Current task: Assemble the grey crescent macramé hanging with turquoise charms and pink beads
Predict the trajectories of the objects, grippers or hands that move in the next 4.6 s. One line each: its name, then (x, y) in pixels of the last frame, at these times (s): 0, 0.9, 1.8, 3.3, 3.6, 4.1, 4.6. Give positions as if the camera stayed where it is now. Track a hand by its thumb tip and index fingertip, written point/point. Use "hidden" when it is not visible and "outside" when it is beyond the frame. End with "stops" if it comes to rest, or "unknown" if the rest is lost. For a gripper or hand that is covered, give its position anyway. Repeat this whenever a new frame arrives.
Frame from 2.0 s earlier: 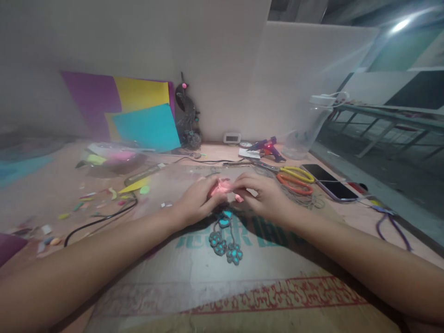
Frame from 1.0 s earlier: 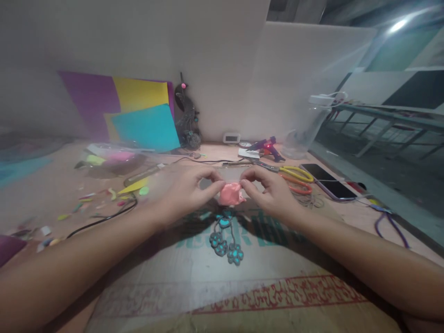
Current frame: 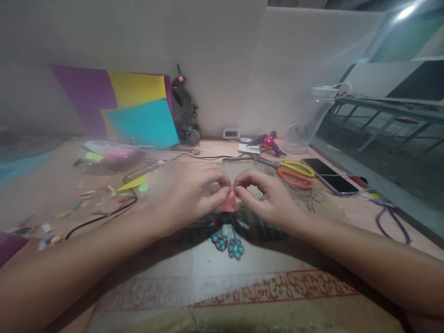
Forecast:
small plastic bag of pink clay: (230, 201) (231, 186) (112, 143) (90, 153) stops
small pink clay bead: (241, 193) (241, 193) (241, 193) (240, 192) (240, 179) (235, 186) (237, 184)
left hand: (229, 189)/(227, 194) (221, 175)/(213, 178) (106, 131)/(99, 140) (112, 130)/(91, 138) (212, 160)/(211, 162) (236, 186)/(239, 188) (233, 185)/(240, 185)
right hand: (238, 189)/(235, 192) (246, 178)/(245, 182) (240, 173)/(241, 175) (241, 198)/(235, 184) (237, 180)/(240, 182) (240, 187)/(234, 178) (235, 186)/(233, 190)

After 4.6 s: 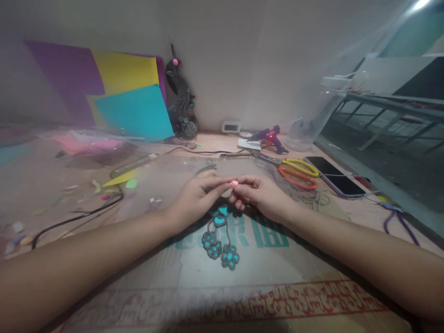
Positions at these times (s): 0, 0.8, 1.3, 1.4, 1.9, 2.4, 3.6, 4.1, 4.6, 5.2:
small pink clay bead: (234, 183) (232, 189) (232, 188) (233, 189) (245, 191) hidden hidden hidden hidden (243, 194)
left hand: (229, 185)/(237, 184) (231, 193)/(240, 181) (230, 192)/(243, 185) (231, 192)/(244, 179) (222, 176)/(225, 167) (200, 155)/(204, 156) (203, 156)/(207, 159) stops
right hand: (231, 186)/(229, 190) (232, 193)/(230, 198) (235, 187)/(227, 194) (230, 192)/(225, 192) (244, 196)/(240, 200) (222, 211)/(207, 177) (236, 199)/(224, 174) (233, 197)/(221, 174) (230, 210)/(218, 178) (236, 208)/(222, 179)

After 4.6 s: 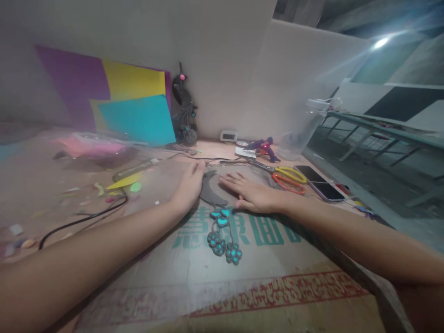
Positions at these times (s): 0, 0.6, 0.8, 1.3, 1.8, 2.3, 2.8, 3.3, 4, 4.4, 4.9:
small pink clay bead: hidden (242, 198) (242, 198) (242, 196) (241, 188) (237, 191) stops
left hand: (204, 161)/(209, 164) (206, 161)/(211, 165) (206, 161)/(212, 166) (208, 162)/(213, 166) (226, 177)/(228, 175) (236, 194)/(240, 188) (236, 195)/(241, 189) (237, 196)/(240, 190) (240, 200)/(234, 192) (237, 196)/(238, 192) (237, 196)/(239, 190)
right hand: (232, 212)/(219, 183) (236, 211)/(223, 183) (232, 243)/(211, 201) (244, 195)/(237, 181) (240, 192)/(236, 184) (237, 192)/(234, 180) (235, 191)/(232, 195) (238, 188)/(235, 198) (234, 196)/(232, 195) (237, 190)/(235, 196) (236, 190)/(235, 194)

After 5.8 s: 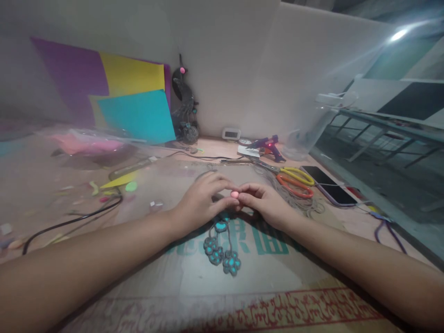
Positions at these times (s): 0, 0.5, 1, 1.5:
small pink clay bead: (234, 194) (203, 167) (207, 180) (212, 191)
dark blue hot glue gun: (266, 145) (266, 145) (265, 143) (285, 131)
left hand: (237, 199)/(238, 192) (208, 169)/(209, 166) (212, 178)/(210, 183) (214, 193)/(215, 195)
right hand: (235, 194)/(235, 198) (275, 156)/(278, 154) (268, 157)/(271, 152) (276, 140)/(281, 145)

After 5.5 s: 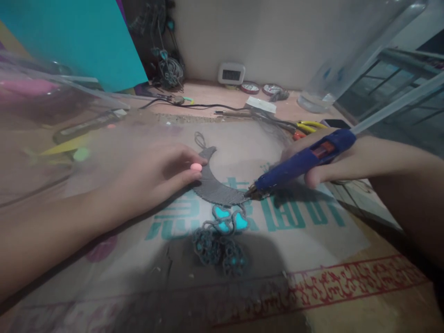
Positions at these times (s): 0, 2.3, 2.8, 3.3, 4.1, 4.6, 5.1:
small pink clay bead: (196, 167) (197, 168) (199, 166) (239, 190) (242, 193) stops
dark blue hot glue gun: hidden hidden hidden (302, 98) (300, 111) stops
left hand: (204, 173)/(202, 168) (202, 173)/(202, 167) (201, 170)/(203, 168) (250, 196)/(249, 193) (248, 195)/(262, 188) (247, 195)/(258, 195) (256, 202)/(259, 195)

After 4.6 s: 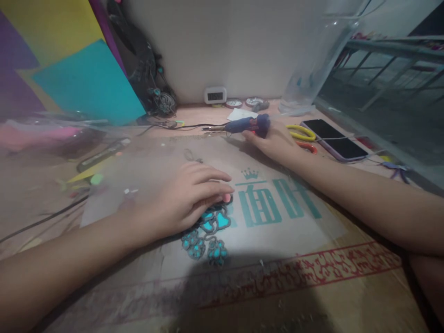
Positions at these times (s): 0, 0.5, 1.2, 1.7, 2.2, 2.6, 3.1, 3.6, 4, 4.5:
small pink clay bead: (227, 197) (227, 198) (228, 194) (237, 206) (237, 195) (203, 180) (166, 172) (171, 133) (125, 66) (124, 70)
grey crescent macramé hanging with turquoise charms: (210, 207) (210, 207) (206, 190) (207, 200) (211, 201) (182, 168) (154, 146) (149, 98) (82, 23) (76, 17)
dark blue hot glue gun: (250, 125) (248, 126) (249, 115) (231, 83) stops
left hand: (221, 197)/(233, 196) (231, 202)/(235, 196) (197, 182)/(200, 149) (188, 166)/(195, 143) (184, 198)/(193, 189) (167, 141)/(186, 121) (123, 87)/(128, 56) (96, 51)/(136, 84) unknown
right hand: (244, 133)/(250, 133) (243, 132)/(250, 133) (256, 123)/(256, 122) (273, 155)/(269, 143) (231, 159)/(225, 165) (198, 150)/(201, 164) (159, 134)/(171, 146) (129, 99)/(150, 117) (142, 77)/(150, 87) (141, 138)/(162, 129)

